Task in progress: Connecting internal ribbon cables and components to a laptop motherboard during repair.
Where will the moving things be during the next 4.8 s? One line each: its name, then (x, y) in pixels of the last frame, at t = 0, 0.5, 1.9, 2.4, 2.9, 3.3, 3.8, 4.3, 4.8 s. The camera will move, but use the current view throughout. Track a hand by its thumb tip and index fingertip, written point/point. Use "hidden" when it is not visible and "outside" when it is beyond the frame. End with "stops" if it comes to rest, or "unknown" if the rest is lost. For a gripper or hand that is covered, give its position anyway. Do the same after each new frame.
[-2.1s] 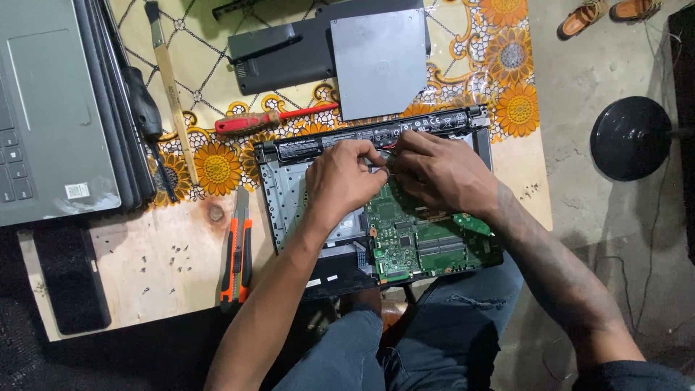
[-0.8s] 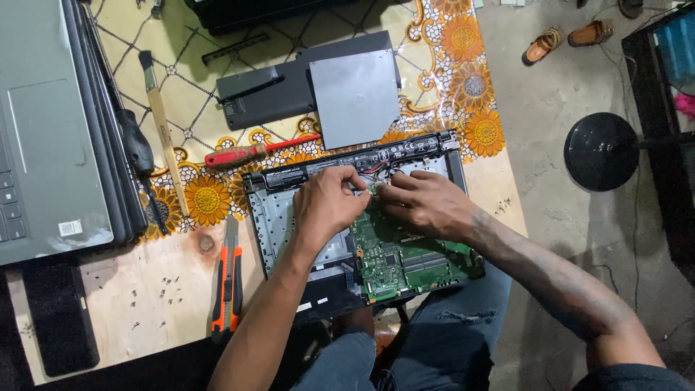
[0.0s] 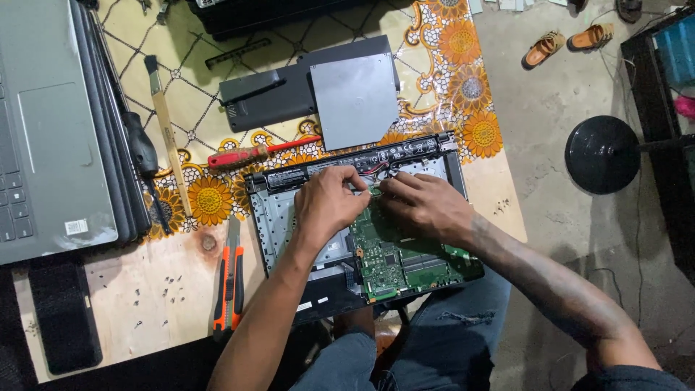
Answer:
right hand: (389, 211)/(386, 205) (392, 201)/(391, 198) (390, 196)/(392, 202) (392, 197)/(392, 203) (387, 196)/(388, 200) (390, 211)/(384, 212) (393, 216)/(388, 214) (396, 203)/(399, 208) (396, 201)/(394, 204)

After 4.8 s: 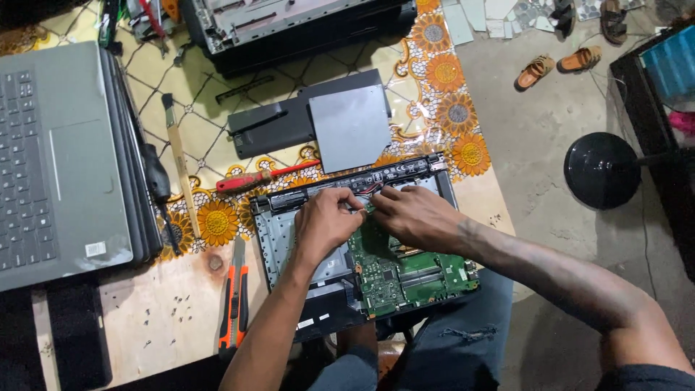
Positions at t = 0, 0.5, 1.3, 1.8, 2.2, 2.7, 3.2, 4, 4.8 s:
thin black internal cable with small connector: (368, 204) (360, 203) (356, 205) (354, 204) (353, 204) (362, 203) (370, 210) (367, 207) (366, 202)
right hand: (390, 218)/(389, 220) (383, 213)/(381, 213) (386, 212)/(385, 216) (385, 211)/(379, 214) (382, 214)/(379, 219) (379, 218)/(378, 214) (374, 225)/(380, 214) (372, 226)/(378, 216) (377, 221)/(380, 220)

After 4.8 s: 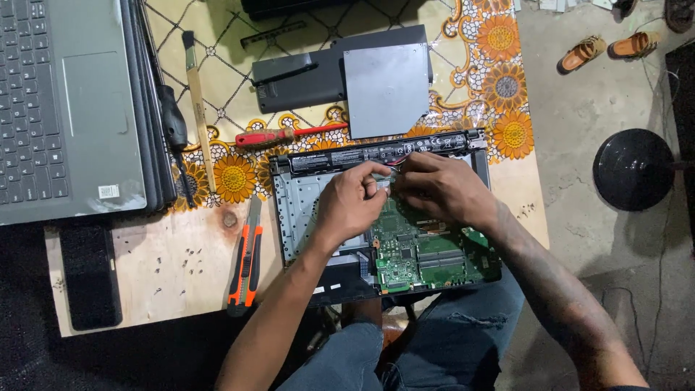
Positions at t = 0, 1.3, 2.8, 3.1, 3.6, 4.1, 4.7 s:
thin black internal cable with small connector: (393, 176) (391, 185) (395, 189) (395, 191) (395, 185) (396, 181) (395, 176)
left hand: (379, 195)/(386, 179) (386, 197)/(387, 193) (381, 203)/(389, 202) (383, 201)/(388, 199) (383, 190)/(388, 191) (385, 190)/(389, 189) (379, 189)/(387, 183)

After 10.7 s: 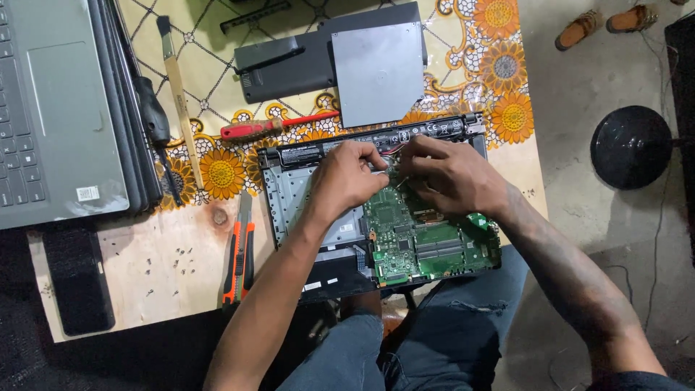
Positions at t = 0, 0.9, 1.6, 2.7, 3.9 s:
thin black internal cable with small connector: (394, 165) (389, 164) (386, 165) (387, 167) (415, 161)
left hand: (379, 184)/(383, 176) (372, 182)/(381, 175) (374, 184)/(382, 176) (382, 184)/(384, 177) (326, 277)/(334, 241)
right hand: (410, 184)/(406, 184) (400, 186)/(405, 185) (398, 178)/(400, 184) (401, 181)/(399, 182) (450, 206)/(451, 188)

